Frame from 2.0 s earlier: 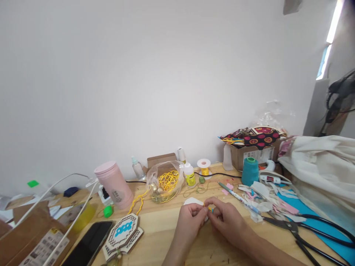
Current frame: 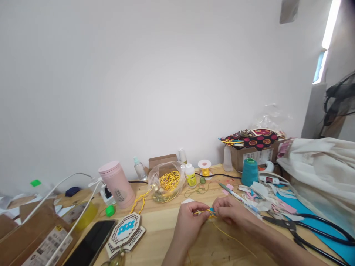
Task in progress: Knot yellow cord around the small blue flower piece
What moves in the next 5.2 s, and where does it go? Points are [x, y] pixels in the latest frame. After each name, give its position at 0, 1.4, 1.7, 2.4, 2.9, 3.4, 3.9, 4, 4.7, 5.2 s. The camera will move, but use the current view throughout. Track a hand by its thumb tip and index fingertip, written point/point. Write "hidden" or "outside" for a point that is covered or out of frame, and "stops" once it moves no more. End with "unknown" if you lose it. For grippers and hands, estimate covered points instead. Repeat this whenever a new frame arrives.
right hand: [219, 214]/[219, 216] [210, 211]/[210, 220] [211, 212]/[209, 219] [213, 212]/[208, 217] [213, 206]/[212, 213] [217, 205]/[215, 210] [213, 209]/[210, 216] [214, 208]/[211, 216] [215, 210]/[210, 217] [215, 204]/[213, 211]

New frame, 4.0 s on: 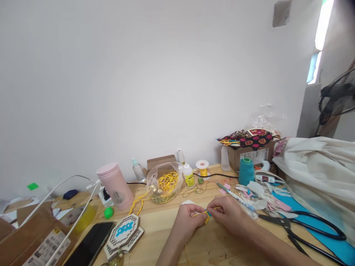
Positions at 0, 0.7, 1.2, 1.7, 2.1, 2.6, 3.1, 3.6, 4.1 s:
left hand: [208, 214]/[207, 214] [202, 209]/[206, 215] [207, 210]/[205, 209] [208, 211]/[208, 216] [210, 213]/[209, 217] [208, 209]/[209, 215] [208, 209]/[208, 216] [209, 210]/[209, 214] [205, 204]/[206, 208]
right hand: [211, 207]/[208, 216] [212, 209]/[207, 216] [212, 204]/[210, 210] [212, 209]/[207, 215] [211, 206]/[207, 212] [211, 207]/[206, 212] [211, 206]/[205, 210] [210, 205]/[207, 211] [207, 201]/[205, 208]

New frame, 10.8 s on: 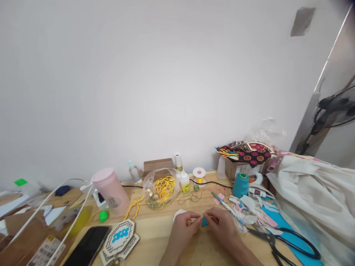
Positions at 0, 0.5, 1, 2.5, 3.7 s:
right hand: [207, 212]/[207, 223] [208, 213]/[206, 222] [207, 213]/[206, 223] [200, 222]/[197, 217] [200, 221]/[201, 224]

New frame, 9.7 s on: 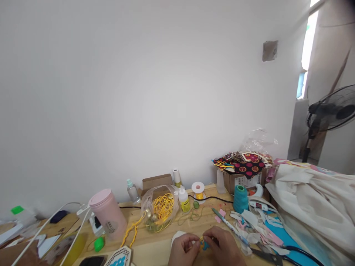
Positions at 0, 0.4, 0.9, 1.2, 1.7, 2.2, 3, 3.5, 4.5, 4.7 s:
right hand: [207, 236]/[204, 241] [207, 234]/[205, 240] [207, 231]/[207, 239] [208, 228]/[209, 237] [201, 240]/[198, 234] [204, 239]/[204, 249] [206, 237]/[205, 250] [206, 238]/[204, 248] [205, 236]/[201, 243] [205, 237]/[202, 243]

